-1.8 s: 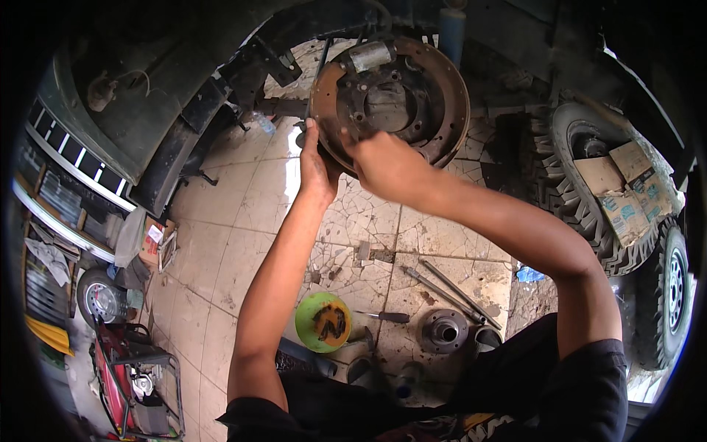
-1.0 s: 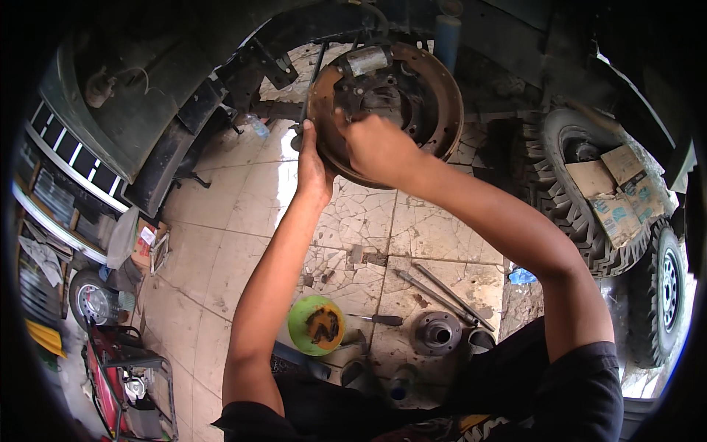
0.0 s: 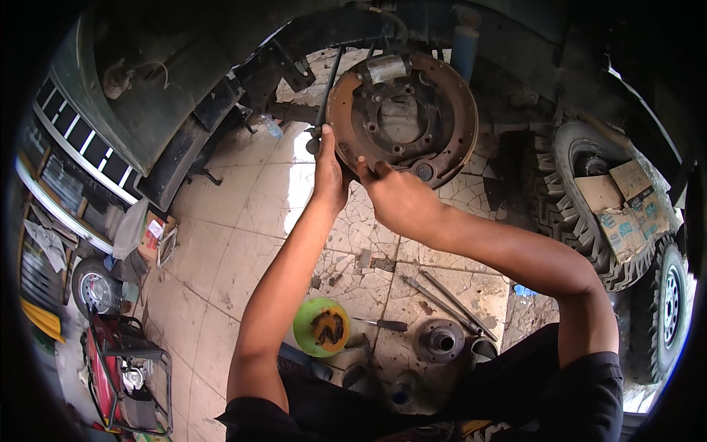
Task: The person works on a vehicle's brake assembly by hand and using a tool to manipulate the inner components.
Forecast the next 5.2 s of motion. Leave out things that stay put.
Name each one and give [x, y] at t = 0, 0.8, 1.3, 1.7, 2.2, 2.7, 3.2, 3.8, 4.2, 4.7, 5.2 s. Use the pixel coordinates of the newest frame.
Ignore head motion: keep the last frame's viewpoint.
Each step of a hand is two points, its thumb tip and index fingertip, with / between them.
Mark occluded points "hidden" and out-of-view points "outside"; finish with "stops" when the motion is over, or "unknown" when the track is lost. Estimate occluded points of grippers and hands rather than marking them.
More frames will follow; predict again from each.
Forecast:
slim metal hand tool: hidden hidden hidden [360, 128] [359, 136] [367, 129] [371, 112] hidden hidden hidden hidden
left hand: [323, 126]/[349, 121] [323, 125]/[344, 120] [323, 124]/[342, 119] [325, 124]/[344, 122] [324, 126]/[342, 123] [325, 125]/[345, 120] [327, 119]/[339, 112] [355, 118]/[346, 114] [308, 116]/[335, 105] [340, 118]/[332, 98] [325, 112]/[341, 109]
right hand: [383, 191]/[368, 157] [387, 145]/[365, 121] [388, 153]/[361, 134] [397, 145]/[369, 131] [394, 151]/[366, 138] [391, 137]/[371, 127] [395, 129]/[379, 108] [484, 92]/[492, 86] [487, 94]/[493, 98] [485, 103]/[487, 103] [477, 95]/[477, 102]

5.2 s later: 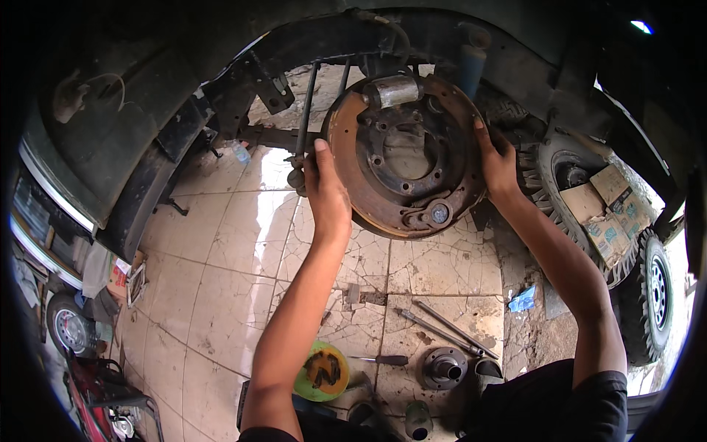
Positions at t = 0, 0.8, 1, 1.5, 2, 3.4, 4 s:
rusty drum brake backing plate assembly: [405, 155] [413, 166] [404, 167] [396, 186] [337, 183] [404, 165] [427, 182]
slim metal hand tool: hidden [519, 122] [511, 138] [502, 161] hidden hidden hidden
left hand: [316, 143]/[328, 137] [319, 153]/[337, 146] [314, 151]/[329, 143] [315, 171]/[317, 158] [251, 166]/[258, 150] [302, 129]/[317, 117] [399, 173]/[387, 145]
right hand: [481, 121]/[474, 127] [497, 142]/[499, 136] [486, 162]/[494, 150] [475, 176]/[481, 167] [415, 139]/[428, 142] [492, 125]/[472, 124] [481, 148]/[473, 154]

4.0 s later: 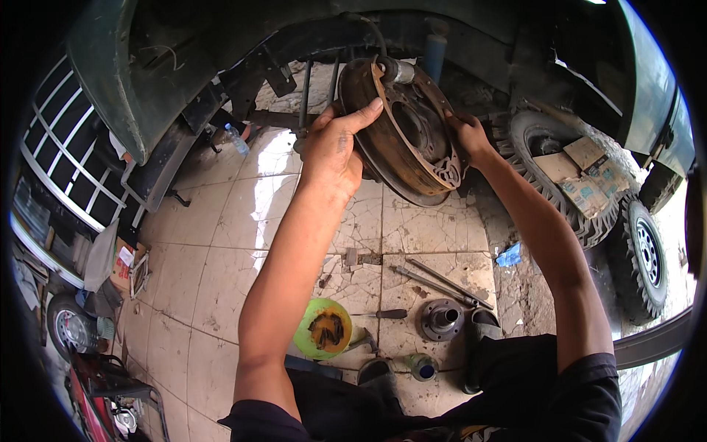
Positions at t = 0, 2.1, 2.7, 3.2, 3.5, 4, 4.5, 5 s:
rusty drum brake backing plate assembly: [403, 130] [376, 171] [408, 168] [394, 177] [387, 179] [383, 176] [390, 180] [389, 187]
slim metal hand tool: hidden [431, 96] [465, 98] [447, 111] [437, 109] [438, 103] [443, 99] [433, 113]
left hand: [379, 102]/[371, 92] [317, 183]/[328, 168] [348, 203]/[335, 173] [342, 207]/[328, 185] [335, 210]/[315, 174] [314, 229]/[297, 172] [323, 243]/[320, 212] [329, 244]/[328, 207]
right hand: [447, 111]/[442, 118] [416, 117]/[408, 134] [461, 117]/[451, 123] [447, 124]/[437, 140] [440, 122]/[431, 139] [436, 112]/[429, 128] [432, 109]/[430, 123] [436, 121]/[426, 124]

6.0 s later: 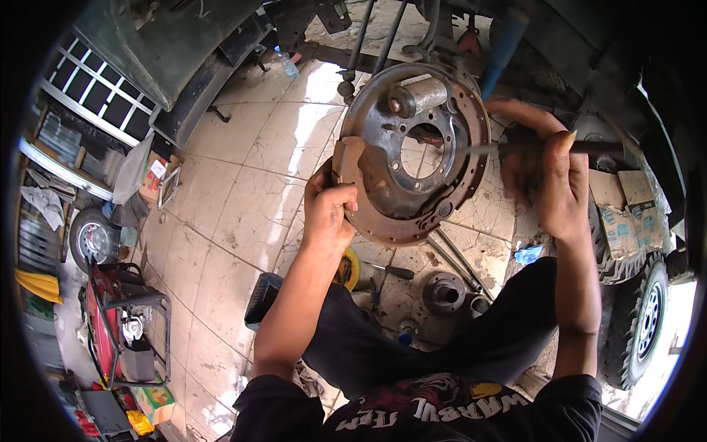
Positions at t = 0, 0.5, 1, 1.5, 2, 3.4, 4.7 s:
rusty drum brake backing plate assembly: [412, 154] [410, 153] [412, 153] [414, 153] [414, 153] [413, 155] [443, 92]
slim metal hand tool: [541, 148] [452, 168] [436, 166] [437, 148] [442, 171] [501, 123] [538, 89]
left hand: [351, 196]/[353, 166] [348, 195]/[351, 162] [344, 196]/[350, 166] [349, 194]/[353, 163] [351, 193]/[355, 164] [338, 188]/[339, 170] [375, 112]/[375, 91]
right hand: [561, 131]/[499, 127] [451, 161]/[438, 159] [447, 142]/[430, 158] [448, 130]/[430, 144] [447, 145]/[432, 163] [487, 126]/[470, 130] [516, 80]/[503, 77]

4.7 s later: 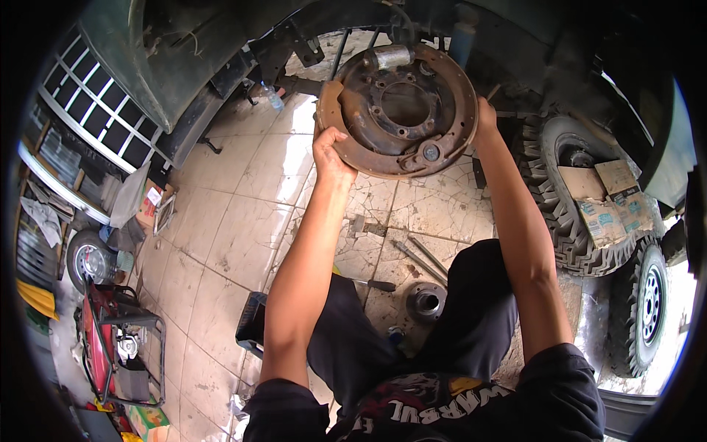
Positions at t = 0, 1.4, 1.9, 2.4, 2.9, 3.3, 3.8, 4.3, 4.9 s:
slim metal hand tool: [492, 95] [468, 78] [474, 24] [399, 87] [391, 95] [405, 102] [403, 99] [398, 97] [414, 96]
left hand: [338, 133]/[339, 116] [331, 130]/[328, 125] [340, 119]/[336, 118] [334, 104]/[337, 110] [331, 105]/[335, 110] [332, 104]/[334, 109] [328, 102]/[340, 105] stops
right hand: [470, 91]/[459, 90] [457, 72]/[459, 83] [476, 16]/[456, 29] [391, 73]/[383, 87] [382, 85]/[378, 97] [397, 88]/[390, 98] [400, 83]/[387, 98] [389, 80]/[383, 97] [413, 75]/[399, 92]

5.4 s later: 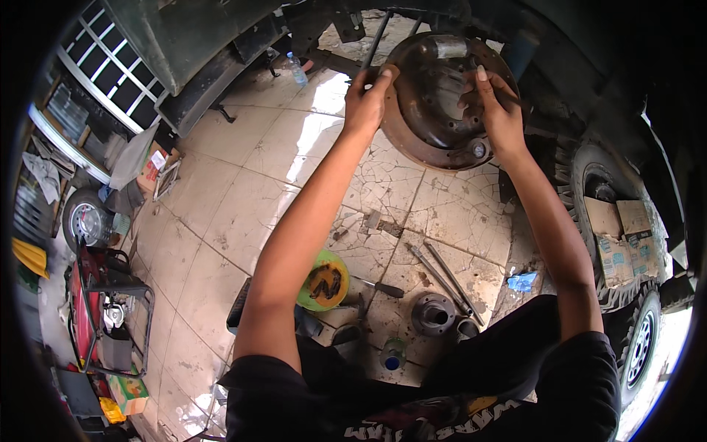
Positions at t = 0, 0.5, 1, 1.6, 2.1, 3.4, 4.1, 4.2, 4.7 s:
slim metal hand tool: [495, 92] [478, 48] [438, 65] [444, 58] [426, 66] [423, 71] [442, 100] [435, 96] [431, 102]
left hand: [390, 74]/[385, 69] [402, 76]/[392, 91] [400, 88]/[401, 93] [409, 92]/[399, 85] [403, 92]/[398, 88] [406, 86]/[387, 87] [407, 90]/[390, 88] [403, 90]/[392, 89] [405, 91]/[397, 88]
right hand: [479, 73]/[464, 79] [458, 55]/[445, 50] [473, 131]/[437, 83] [450, 99]/[436, 88] [418, 103]/[430, 81] [419, 111]/[426, 86] [434, 131]/[441, 117] [425, 133]/[435, 117] [408, 147]/[430, 120]

